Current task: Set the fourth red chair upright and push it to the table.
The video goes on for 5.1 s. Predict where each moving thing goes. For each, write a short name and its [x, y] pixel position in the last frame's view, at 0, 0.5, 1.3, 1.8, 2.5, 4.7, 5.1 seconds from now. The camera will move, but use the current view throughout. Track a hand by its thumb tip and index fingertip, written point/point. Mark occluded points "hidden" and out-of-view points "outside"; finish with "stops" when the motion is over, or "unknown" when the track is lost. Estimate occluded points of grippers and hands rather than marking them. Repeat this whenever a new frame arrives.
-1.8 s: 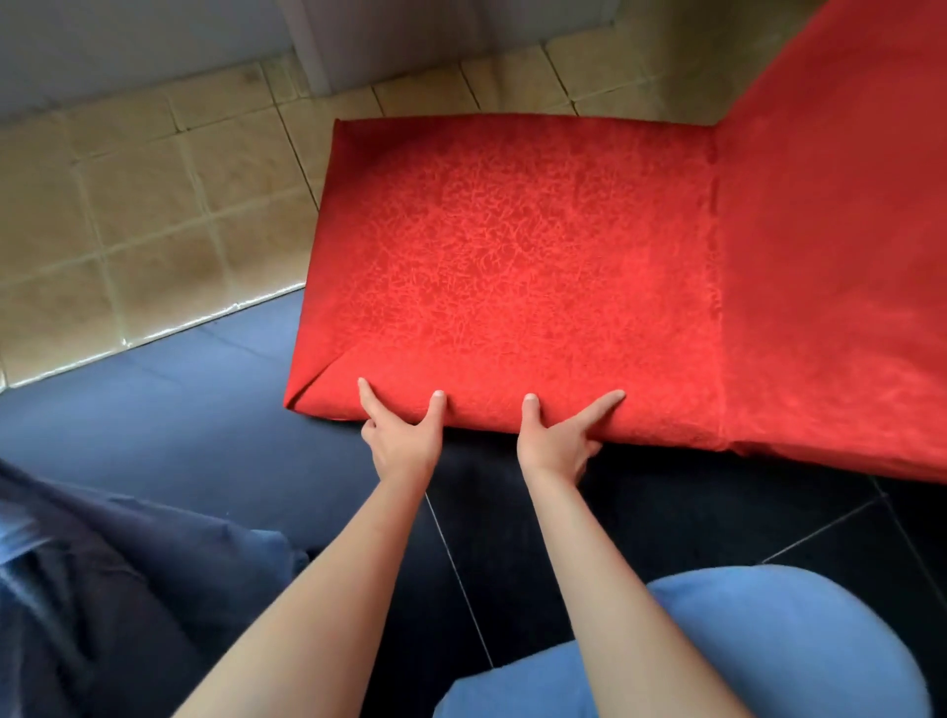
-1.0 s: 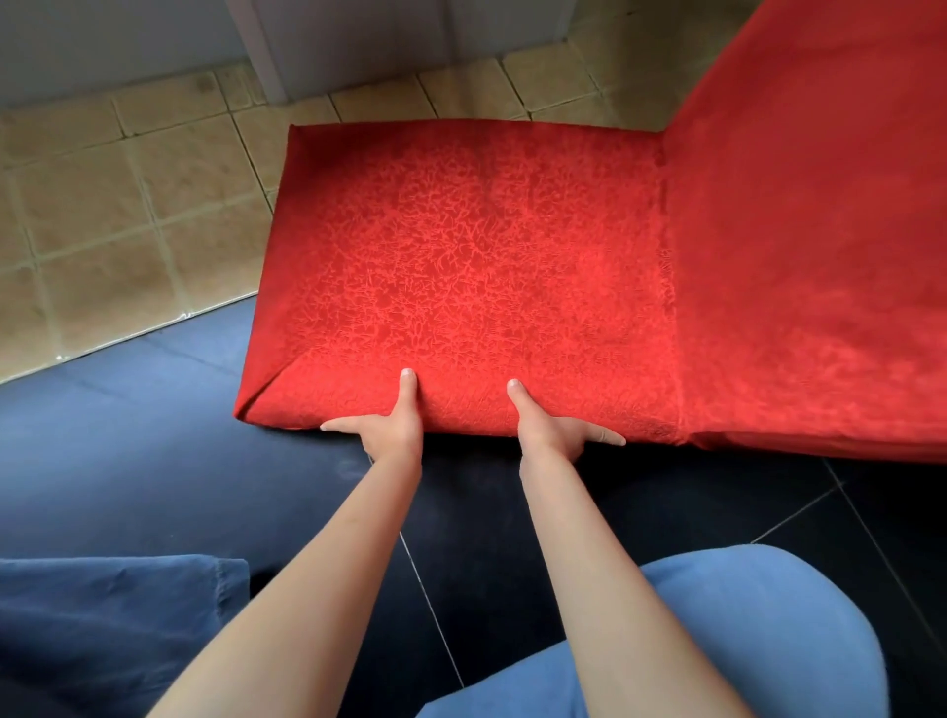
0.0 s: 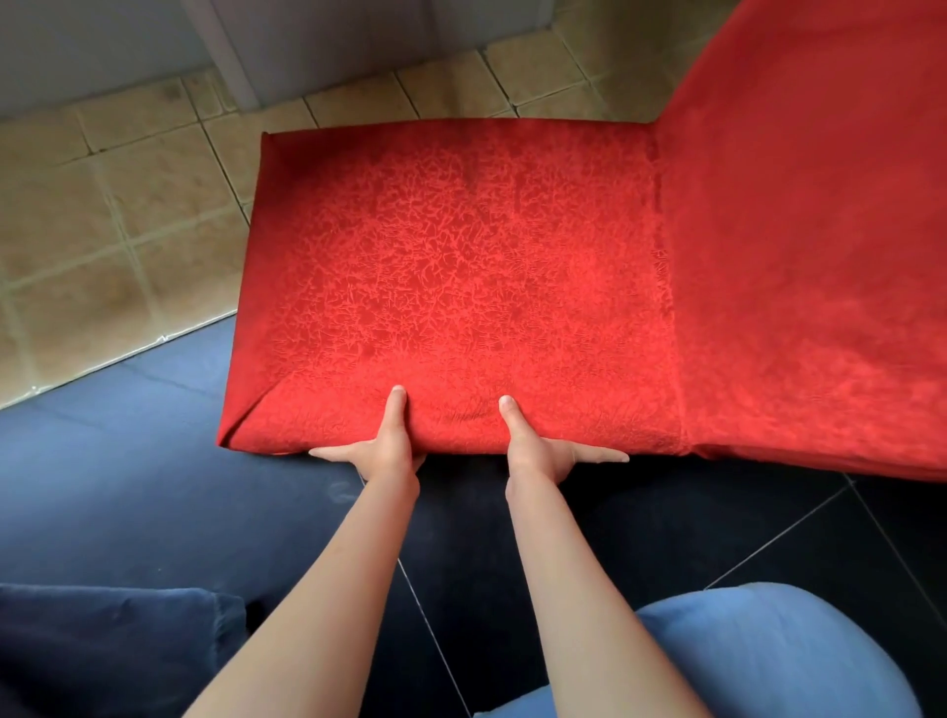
red fabric-covered chair with black legs: [636, 274] [630, 282] [645, 265] [690, 108] [730, 27] [352, 347] [210, 313]
left hand: [401, 383]/[318, 450] [405, 388]/[364, 428] [347, 384]/[294, 463] [318, 221]/[172, 371] [313, 219]/[142, 353] unknown
right hand: [494, 408]/[516, 443] [500, 396]/[615, 457] [488, 398]/[632, 468] [508, 218]/[724, 309] [519, 213]/[747, 280] outside/[103, 703] outside/[204, 706]

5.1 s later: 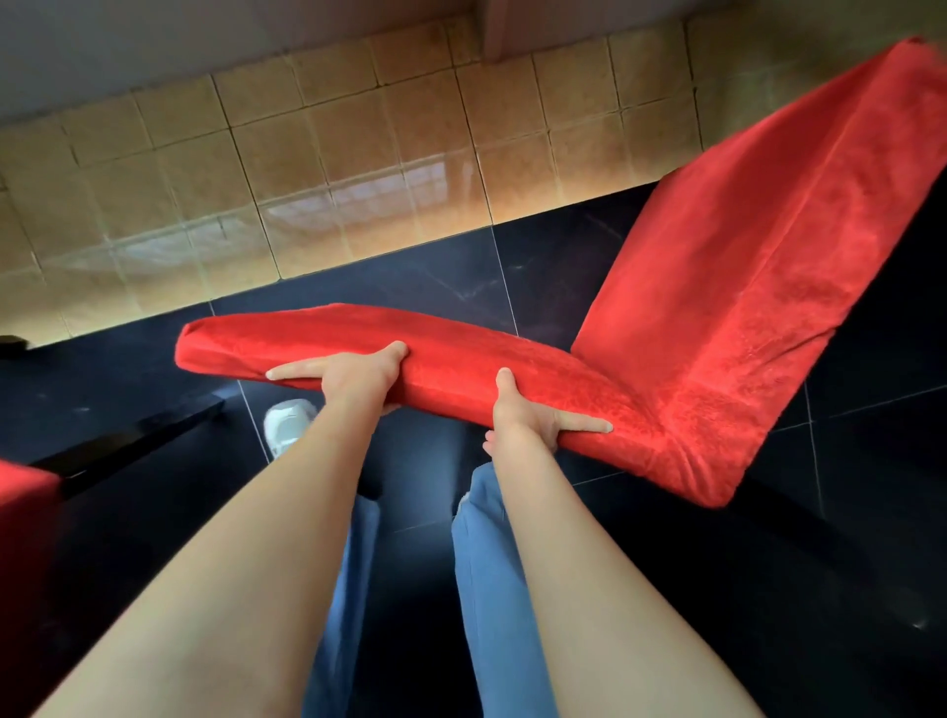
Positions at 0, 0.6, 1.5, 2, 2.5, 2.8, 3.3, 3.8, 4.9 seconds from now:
red fabric-covered chair with black legs: [651, 363] [572, 367] [521, 365] [543, 368] [581, 362] [659, 359] outside hidden hidden
left hand: [410, 346]/[361, 371] [324, 397]/[252, 369] [244, 376]/[233, 320] [241, 372]/[230, 341] [214, 358]/[209, 323] [233, 364]/[211, 251] [257, 356]/[271, 246] unknown
right hand: [507, 368]/[573, 426] [430, 399]/[514, 369] [348, 393]/[370, 315] [359, 394]/[387, 349] [379, 392]/[408, 342] [431, 394]/[468, 327] [581, 454]/[642, 352] outside unknown

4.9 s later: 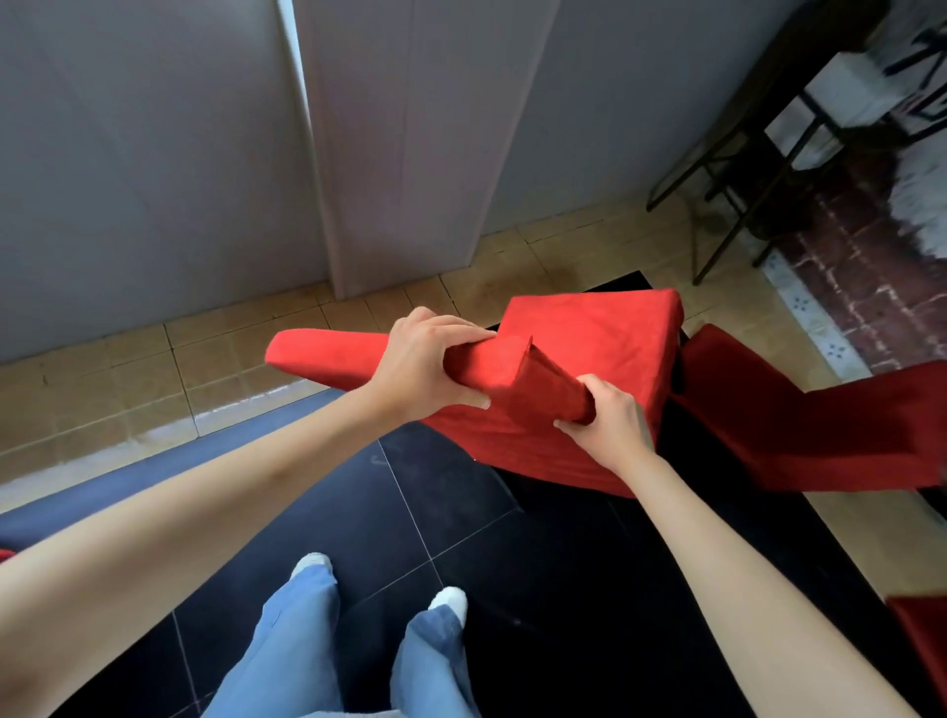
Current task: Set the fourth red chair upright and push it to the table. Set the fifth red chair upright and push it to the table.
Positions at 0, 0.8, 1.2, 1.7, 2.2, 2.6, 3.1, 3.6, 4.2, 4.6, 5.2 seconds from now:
red fabric-covered chair with black legs: [533, 392] [639, 435] [684, 449] [747, 465] [736, 463] [741, 468] [720, 475] [573, 465] [346, 492] [313, 488] [385, 393]
left hand: [489, 409]/[488, 336] [582, 459]/[602, 376] [645, 469]/[640, 402] [678, 490]/[669, 421] [706, 452]/[714, 391] [717, 467]/[720, 403] [687, 477]/[693, 414] [523, 476]/[536, 404] [246, 474]/[277, 394] [219, 480]/[278, 393] [465, 496]/[501, 423]
right hand: [555, 422]/[569, 394] [694, 482]/[709, 447] [744, 511]/[772, 455] [852, 550]/outside [822, 568]/[904, 522] [827, 588]/[910, 543] [805, 601]/[851, 558] [651, 596]/[698, 539] [390, 596]/[460, 530] [359, 632]/[440, 535] [540, 613]/[595, 545]

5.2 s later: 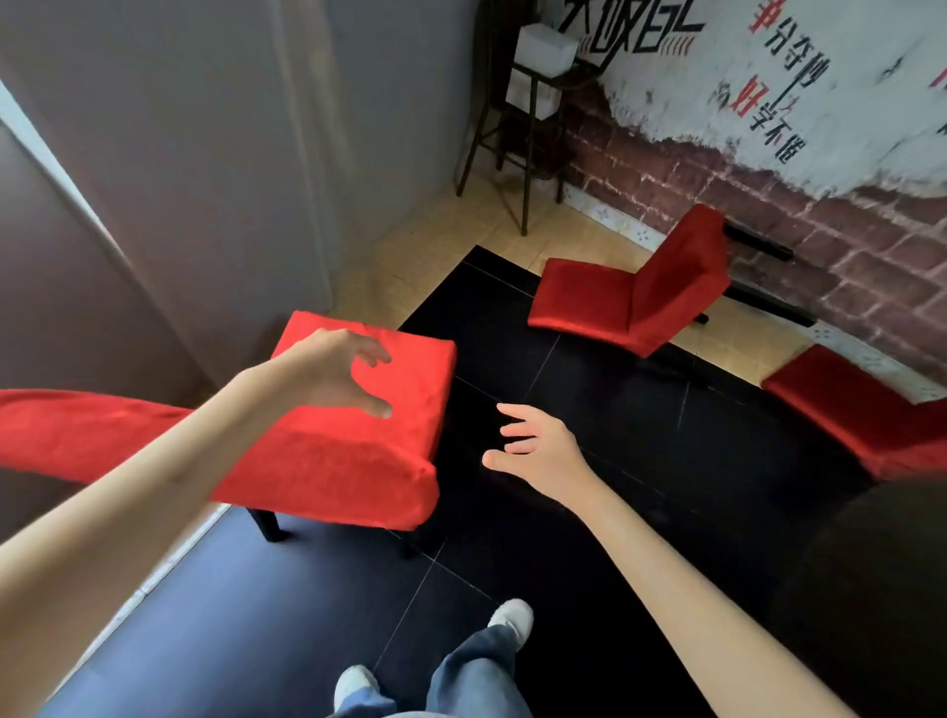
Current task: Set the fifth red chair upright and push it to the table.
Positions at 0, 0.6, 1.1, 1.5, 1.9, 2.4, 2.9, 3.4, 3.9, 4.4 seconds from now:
red fabric-covered chair with black legs: [645, 293] [645, 293] [645, 293] [645, 293] [645, 293] [645, 293] [645, 293] [645, 293] [628, 301] [628, 303]
left hand: [389, 413]/[391, 359] [609, 337]/[601, 309] [626, 271]/[618, 252] [620, 218]/[616, 203] [631, 209]/[625, 198] [612, 235]/[600, 224] [578, 304]/[560, 292] [570, 331]/[547, 317] [568, 320]/[542, 325] [571, 320]/[542, 328]
right hand: [478, 456]/[496, 402] [666, 373]/[674, 347] [666, 302]/[675, 291] [654, 244]/[666, 243] [670, 226]/[680, 227] [641, 251]/[651, 255] [601, 309]/[613, 313] [595, 323]/[616, 329] [595, 321]/[623, 335] [595, 324]/[623, 338]

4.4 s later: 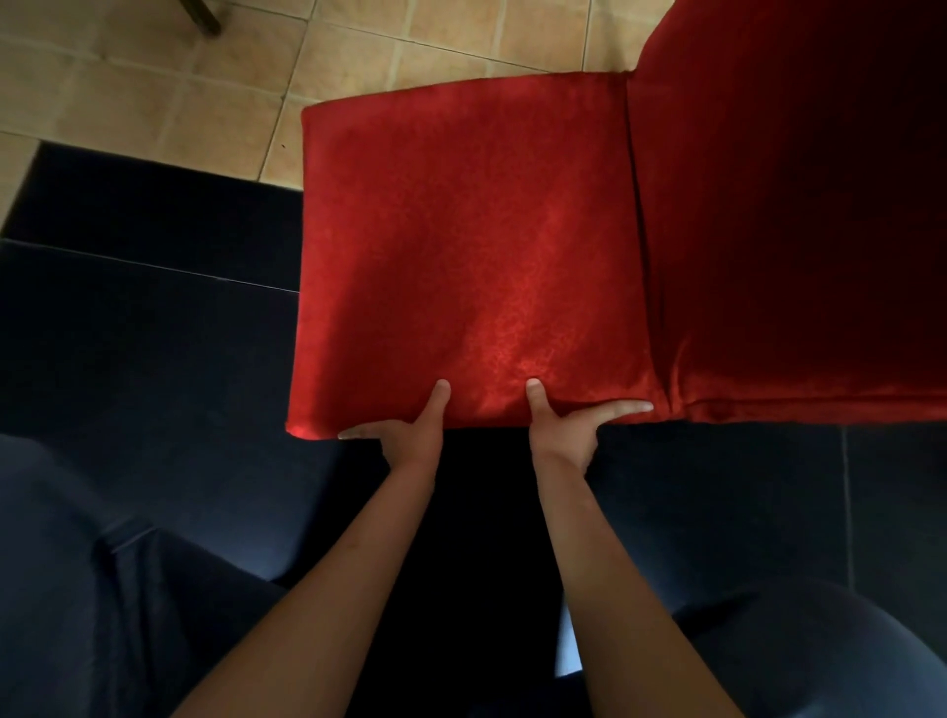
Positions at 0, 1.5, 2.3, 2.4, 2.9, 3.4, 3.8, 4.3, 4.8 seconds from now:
red fabric-covered chair with black legs: [636, 237] [641, 242] [646, 240] [641, 243] [627, 255] [537, 265] [487, 245] [470, 116] outside
left hand: [445, 380]/[361, 422] [447, 362]/[405, 402] [392, 389]/[368, 428] [375, 406]/[346, 446] [278, 511]/[261, 574] [62, 629]/outside outside outside outside
right hand: [533, 377]/[650, 411] [532, 362]/[634, 419] [514, 380]/[674, 460] [506, 395]/[675, 480] [440, 494]/[686, 604] [268, 621]/outside [175, 627]/outside [129, 452]/[542, 576] [137, 121]/[504, 18]

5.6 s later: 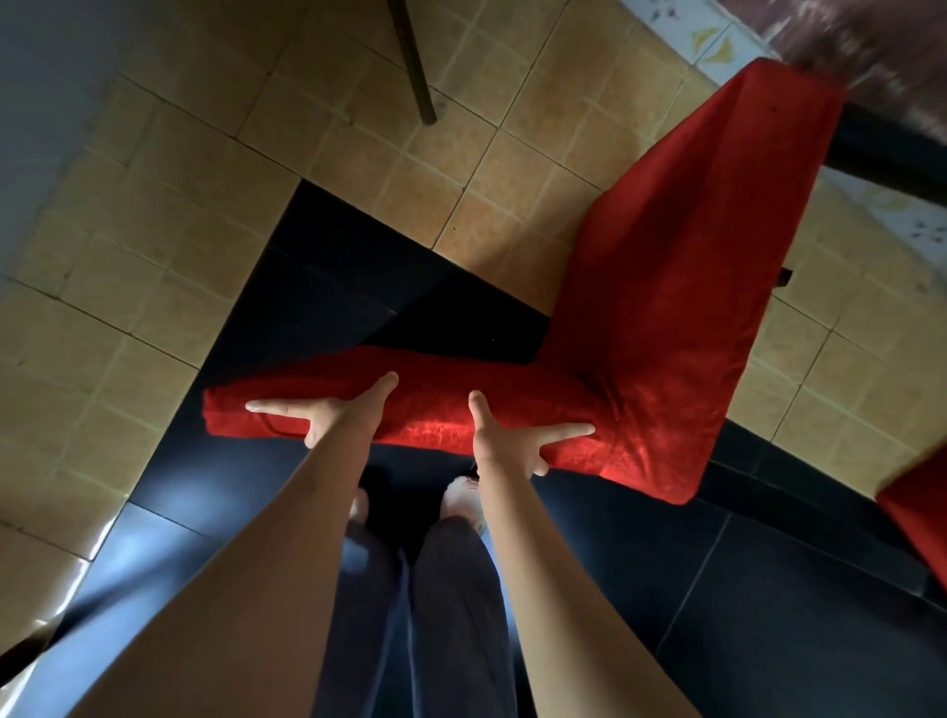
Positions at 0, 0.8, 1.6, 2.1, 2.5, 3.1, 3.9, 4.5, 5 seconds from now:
red fabric-covered chair with black legs: [607, 355] [550, 369] [548, 357] [544, 359] [545, 369] [557, 358] [749, 396] outside outside
left hand: [394, 370]/[333, 408] [280, 466]/[225, 364] [297, 451]/[288, 363] [289, 441]/[291, 359] [296, 426]/[301, 351] [282, 425]/[264, 356] [405, 416]/[395, 259] [606, 514]/[718, 238] outside
right hand: [475, 389]/[592, 427] [400, 442]/[441, 353] [373, 453]/[396, 360] [380, 441]/[406, 382] [402, 434]/[426, 401] [420, 407]/[442, 381] [593, 435]/[676, 397] [909, 552]/outside outside

